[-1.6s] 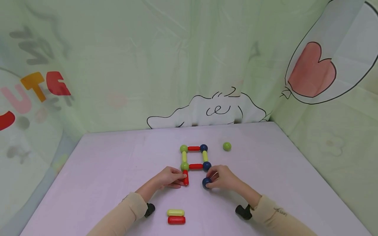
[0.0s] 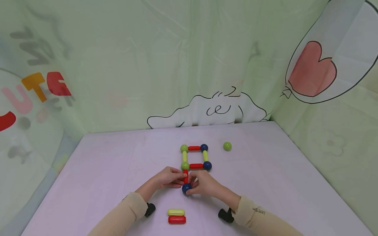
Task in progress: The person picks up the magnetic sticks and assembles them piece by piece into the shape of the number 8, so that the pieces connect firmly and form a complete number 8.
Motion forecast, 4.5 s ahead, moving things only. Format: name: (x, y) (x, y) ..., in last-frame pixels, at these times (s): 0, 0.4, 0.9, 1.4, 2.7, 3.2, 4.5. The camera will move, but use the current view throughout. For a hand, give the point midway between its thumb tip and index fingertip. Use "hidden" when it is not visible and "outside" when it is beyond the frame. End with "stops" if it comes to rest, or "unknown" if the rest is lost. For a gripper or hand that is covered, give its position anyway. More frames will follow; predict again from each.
yellow magnetic stick: (176, 212) (176, 212) (176, 212) (176, 212) (179, 212) (191, 206) (210, 176)
right hand: (196, 189) (198, 189) (197, 192) (190, 202) (189, 212) (199, 206) (219, 176)

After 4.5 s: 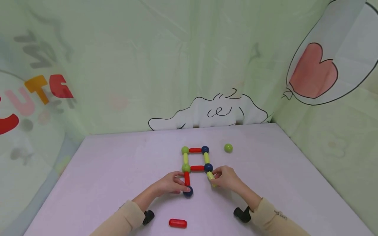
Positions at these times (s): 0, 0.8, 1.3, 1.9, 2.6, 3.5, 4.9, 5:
green magnetic ball: (229, 148) (229, 148) (229, 148) (229, 148) (229, 148) (228, 148) (223, 177) (222, 180)
right hand: (220, 177) (220, 177) (219, 177) (220, 173) (228, 154) (235, 145) (231, 175) (231, 178)

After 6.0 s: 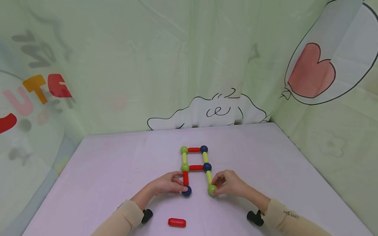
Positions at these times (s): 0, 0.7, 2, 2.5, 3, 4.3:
red magnetic stick: (177, 223) (177, 223) (178, 223) (188, 200) (197, 190) (199, 190)
left hand: (194, 180) (194, 182) (185, 223) (196, 201) (204, 191) (207, 191)

